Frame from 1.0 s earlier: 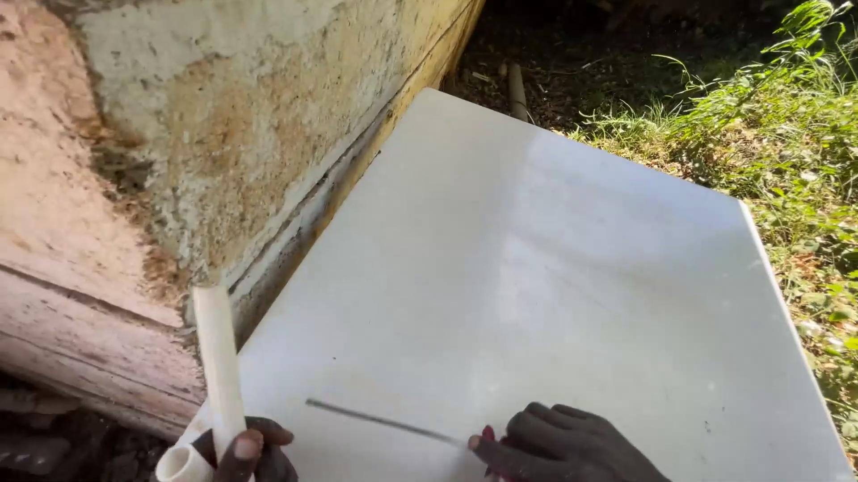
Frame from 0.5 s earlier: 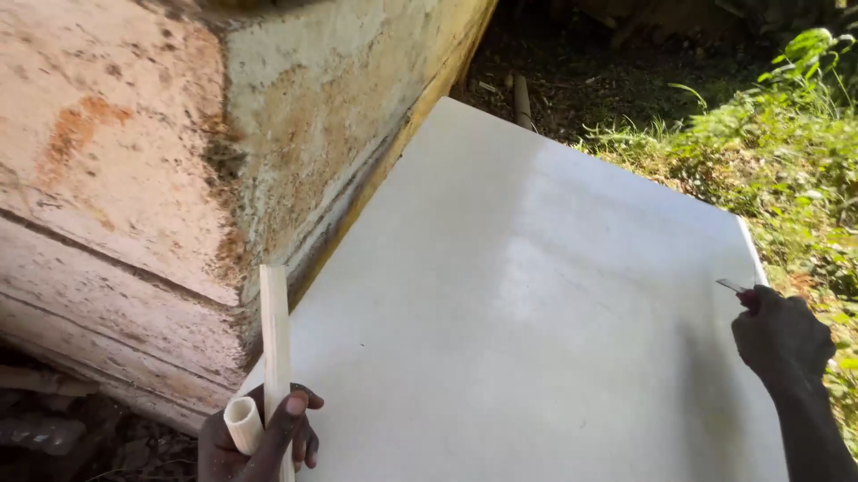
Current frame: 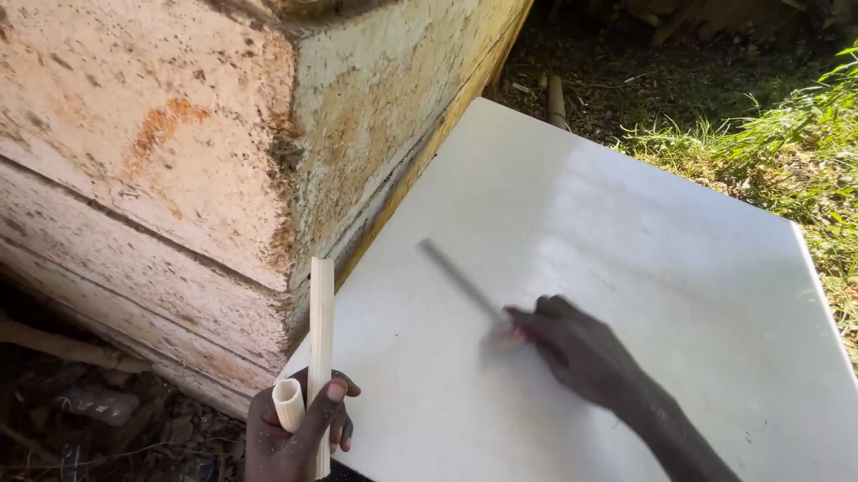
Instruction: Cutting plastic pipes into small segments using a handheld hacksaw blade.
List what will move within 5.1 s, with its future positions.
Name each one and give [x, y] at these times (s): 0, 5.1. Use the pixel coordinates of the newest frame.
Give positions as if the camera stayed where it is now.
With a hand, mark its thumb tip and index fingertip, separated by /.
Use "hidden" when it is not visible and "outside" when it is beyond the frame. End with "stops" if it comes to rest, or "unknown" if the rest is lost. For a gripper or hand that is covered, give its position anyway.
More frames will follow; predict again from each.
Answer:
hacksaw blade with red cloth grip: [485, 305] outside
right hand: [538, 337]/[512, 313] outside

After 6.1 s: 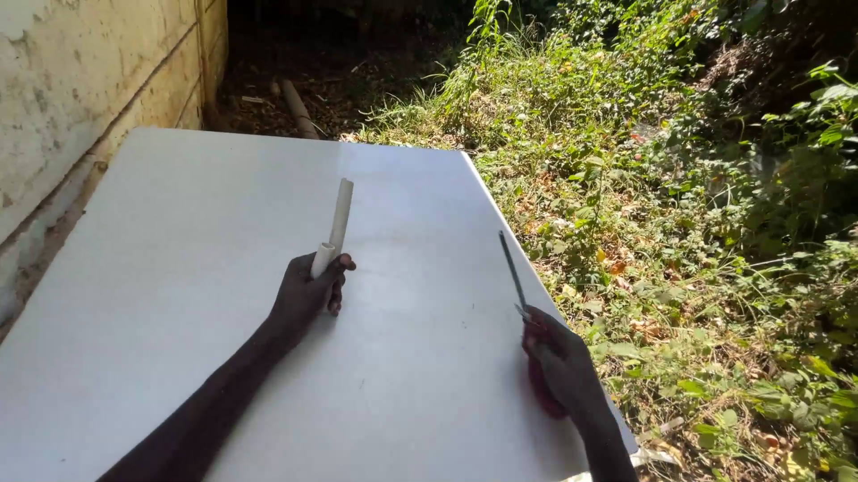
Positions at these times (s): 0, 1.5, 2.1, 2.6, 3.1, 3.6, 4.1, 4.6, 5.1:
hacksaw blade with red cloth grip: [521, 303] [339, 258] [330, 251] [338, 244] [328, 252] [302, 239] [312, 239] [354, 250] [331, 253]
longer white plastic pipe: [338, 230] [321, 231] [315, 230] [315, 232] [318, 234] [312, 233] [326, 235] [343, 240] [332, 235]
short white plastic pipe segment: [322, 260] [311, 265] [300, 262] [298, 261] [303, 266] [300, 263] [315, 265] [320, 268] [310, 264]
small grey sandpaper piece: [523, 313] [369, 243] [350, 260] [367, 257] [357, 268] hidden hidden hidden hidden
left hand: [343, 259]/[351, 272] [349, 267]/[339, 275] [327, 256]/[331, 276] [326, 264]/[333, 272] [347, 266]/[346, 272] [339, 267]/[334, 272] [342, 273]/[338, 283] [360, 269]/[357, 269] [352, 268]/[344, 275]
right hand: [532, 343]/[522, 311] [392, 257]/[390, 234] [322, 311]/[343, 255] [363, 279]/[364, 277] [355, 274]/[349, 279] [323, 326]/[340, 251] [340, 297]/[334, 270] [357, 292]/[360, 277] [330, 285]/[326, 291]

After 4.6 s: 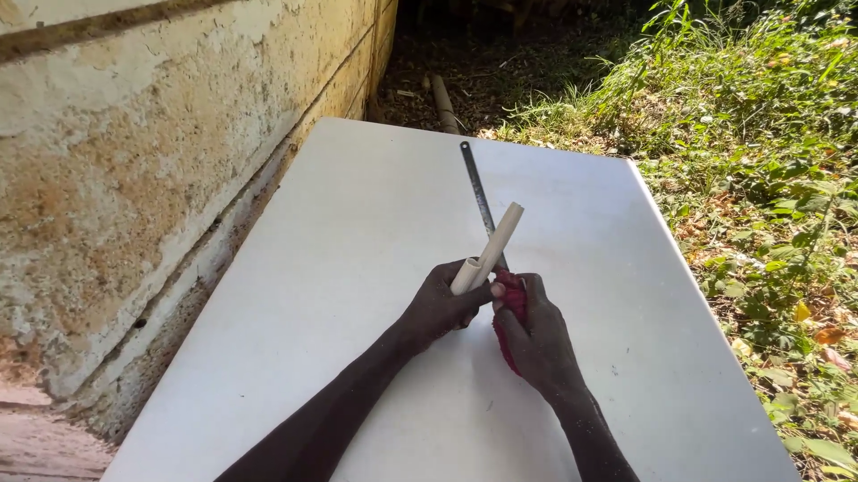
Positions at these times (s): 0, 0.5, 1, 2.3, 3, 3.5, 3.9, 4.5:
hacksaw blade with red cloth grip: [500, 261] [479, 263] [547, 249] [609, 262] [605, 268] [600, 271] [599, 241] [533, 253]
longer white plastic pipe: [493, 250] [483, 244] [482, 241] [533, 293] [522, 297] [520, 300] [521, 313] [506, 316]
short white plastic pipe segment: [465, 276] [455, 270] [457, 264] [493, 293] [488, 297] [477, 299] stops
left hand: [507, 286]/[502, 285] [498, 283]/[487, 288] [484, 261]/[496, 262] [511, 328]/[512, 278] [497, 327]/[499, 269] [494, 318]/[499, 297] [493, 321]/[499, 299] [488, 323]/[494, 301]
right hand: [497, 307]/[501, 291] [473, 298]/[465, 300] [532, 285]/[524, 286] [572, 278]/[558, 274] [570, 283]/[561, 283] [566, 285]/[563, 290] [565, 273]/[581, 269] [519, 286]/[536, 277]

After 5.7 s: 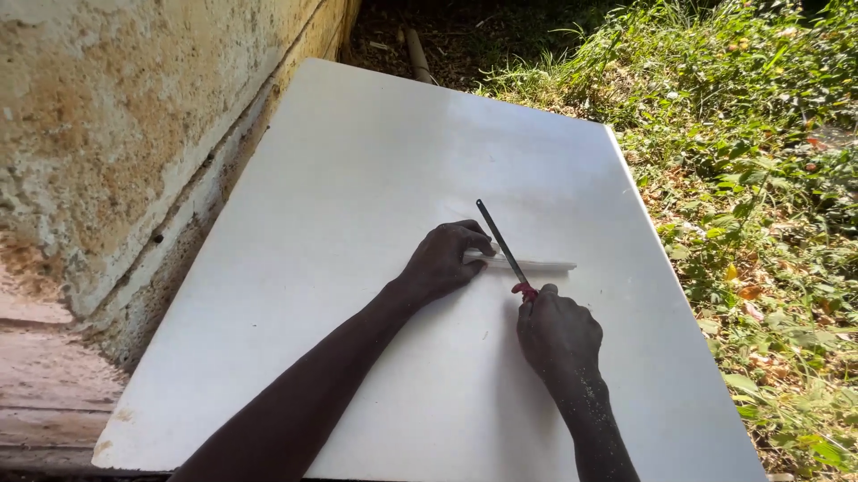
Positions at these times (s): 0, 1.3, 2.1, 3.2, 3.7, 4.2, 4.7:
hacksaw blade with red cloth grip: [516, 269] [512, 272] [511, 274] [508, 271] [499, 252] [498, 253] [508, 276]
right hand: [532, 304]/[544, 313] [521, 304]/[532, 304] [520, 307]/[530, 311] [514, 304]/[526, 305] [503, 281]/[509, 297] [505, 288]/[511, 302] [512, 311]/[521, 320]

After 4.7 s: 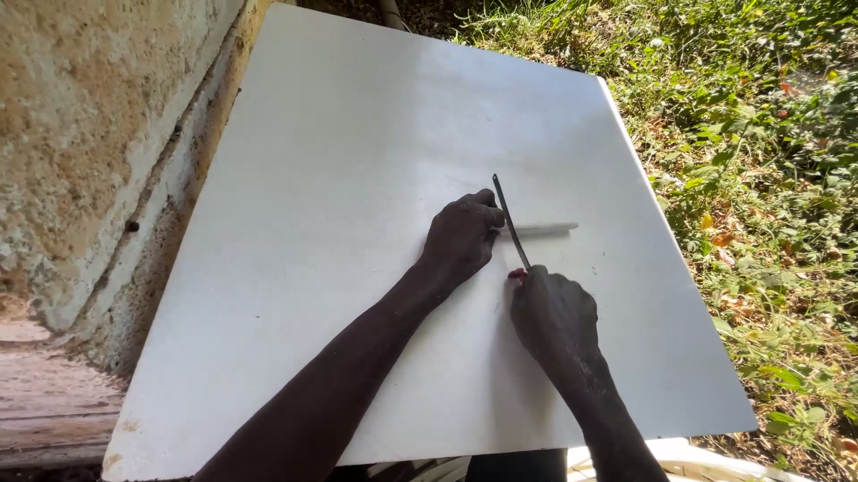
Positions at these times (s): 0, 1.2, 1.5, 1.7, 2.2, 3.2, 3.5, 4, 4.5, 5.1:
hacksaw blade with red cloth grip: [520, 252] [535, 271] [523, 348] [512, 352] [503, 276] [524, 293] [520, 289] [495, 332] [515, 330] [513, 325]
longer white plastic pipe: [534, 229] [523, 243] [524, 247] [524, 250] [525, 258] [519, 255] [500, 243] [486, 277] [411, 270] [501, 303]
short white plastic pipe segment: hidden [477, 220] [566, 249] outside hidden hidden hidden hidden hidden hidden
left hand: [491, 237]/[504, 229] [487, 239]/[499, 214] [534, 261]/[583, 225] outside [494, 264]/[495, 246] [493, 290]/[485, 272] [470, 264]/[465, 260] [464, 240]/[484, 251] [451, 317]/[408, 285] [478, 277]/[485, 270]
right hand: [527, 288]/[534, 296] [538, 308]/[537, 320] [493, 355]/[487, 353] [501, 359]/[495, 354] [497, 325]/[491, 327] [539, 331]/[552, 329] [535, 327]/[544, 342] [504, 373]/[487, 387] [522, 366]/[491, 366] [521, 360]/[492, 358]

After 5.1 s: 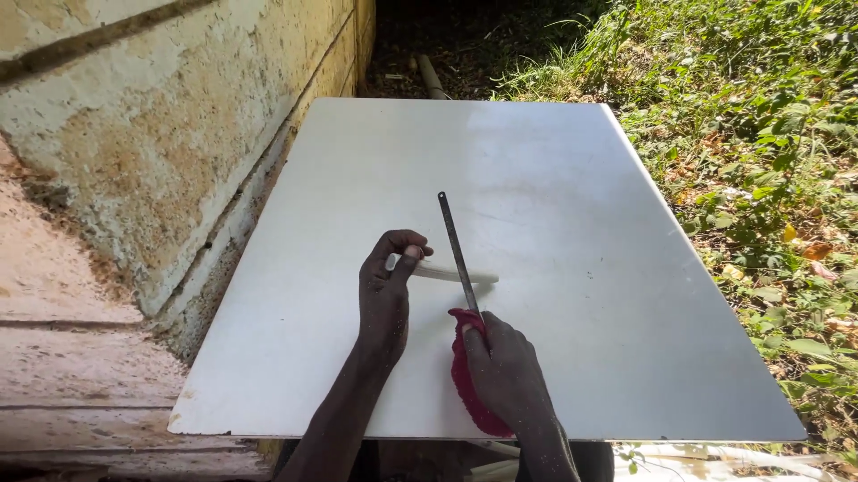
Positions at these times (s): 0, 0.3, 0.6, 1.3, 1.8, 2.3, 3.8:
hacksaw blade with red cloth grip: [471, 299] [469, 299] [468, 300] [447, 298] [455, 307] [500, 276] [542, 184]
longer white plastic pipe: [445, 273] [443, 265] [438, 279] [454, 277] [453, 287] [431, 284] hidden
left hand: [417, 249]/[424, 244] [401, 200]/[410, 174] [356, 195]/[425, 204] [372, 209]/[408, 243] [369, 238]/[423, 262] [382, 230]/[395, 252] [467, 282]/[437, 311]
right hand: [475, 328]/[457, 332] [473, 329]/[462, 344] [471, 328]/[453, 330] [450, 332]/[441, 351] [458, 329]/[452, 360] [489, 300]/[457, 301] [566, 145]/[524, 160]

